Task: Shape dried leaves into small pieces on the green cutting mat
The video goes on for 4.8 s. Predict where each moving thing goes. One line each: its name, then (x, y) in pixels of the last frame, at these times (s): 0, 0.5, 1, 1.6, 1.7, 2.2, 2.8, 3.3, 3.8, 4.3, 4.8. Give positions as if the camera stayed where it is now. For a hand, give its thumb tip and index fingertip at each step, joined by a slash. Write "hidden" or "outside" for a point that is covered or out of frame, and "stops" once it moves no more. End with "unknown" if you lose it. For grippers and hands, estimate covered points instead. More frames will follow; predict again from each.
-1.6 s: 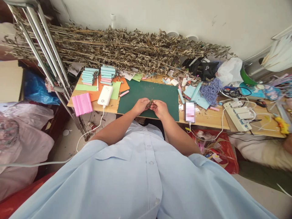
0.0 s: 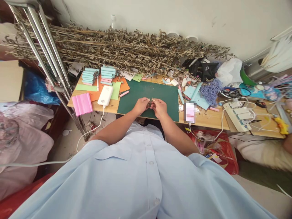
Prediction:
right hand: (152, 99)/(152, 100) (151, 101)/(150, 103) (152, 100)/(150, 100) (156, 100)/(153, 99) (157, 100)/(154, 98) (157, 99)/(156, 98) (149, 103)/(147, 103) (149, 100)/(149, 100) (149, 103)/(146, 103) (150, 101)/(150, 100) (150, 100)/(149, 100)

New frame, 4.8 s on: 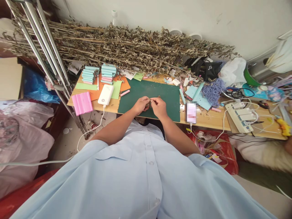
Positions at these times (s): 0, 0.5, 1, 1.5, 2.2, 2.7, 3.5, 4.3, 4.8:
right hand: (151, 100)/(150, 100) (151, 101)/(151, 101) (152, 100)/(151, 100) (152, 103)/(149, 103) (154, 104)/(152, 103) (153, 102)/(153, 102) (158, 102)/(155, 101) (153, 101)/(153, 97) (152, 102)/(151, 97)

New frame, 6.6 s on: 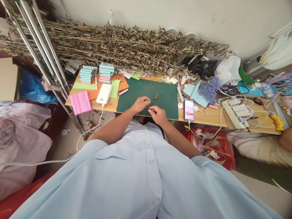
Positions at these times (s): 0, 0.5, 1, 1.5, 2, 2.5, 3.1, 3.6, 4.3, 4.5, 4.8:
left hand: (150, 102)/(150, 103) (151, 104)/(150, 105) (151, 103)/(150, 104) (151, 104)/(151, 105) (150, 104)/(151, 106) (150, 105)/(151, 106) (152, 102)/(150, 104) (151, 95)/(149, 101) (147, 94)/(145, 99) stops
right hand: (150, 110)/(149, 108) (152, 103)/(151, 97) (155, 101)/(156, 98) (154, 105)/(154, 99) (154, 103)/(153, 97) (155, 103)/(154, 97) (152, 111)/(152, 110) (148, 104)/(146, 101) (148, 98)/(146, 99) (147, 100)/(145, 100) (147, 102)/(144, 104)

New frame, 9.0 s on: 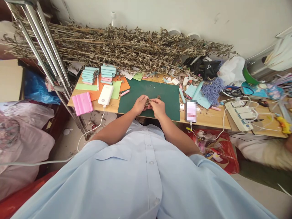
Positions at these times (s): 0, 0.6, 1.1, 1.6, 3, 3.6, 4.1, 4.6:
right hand: (149, 101)/(149, 101) (149, 100)/(149, 101) (149, 102)/(148, 102) (148, 102)/(147, 101) (151, 99)/(151, 99) (151, 100)/(150, 101) (151, 103)/(149, 102) (157, 100)/(156, 99)

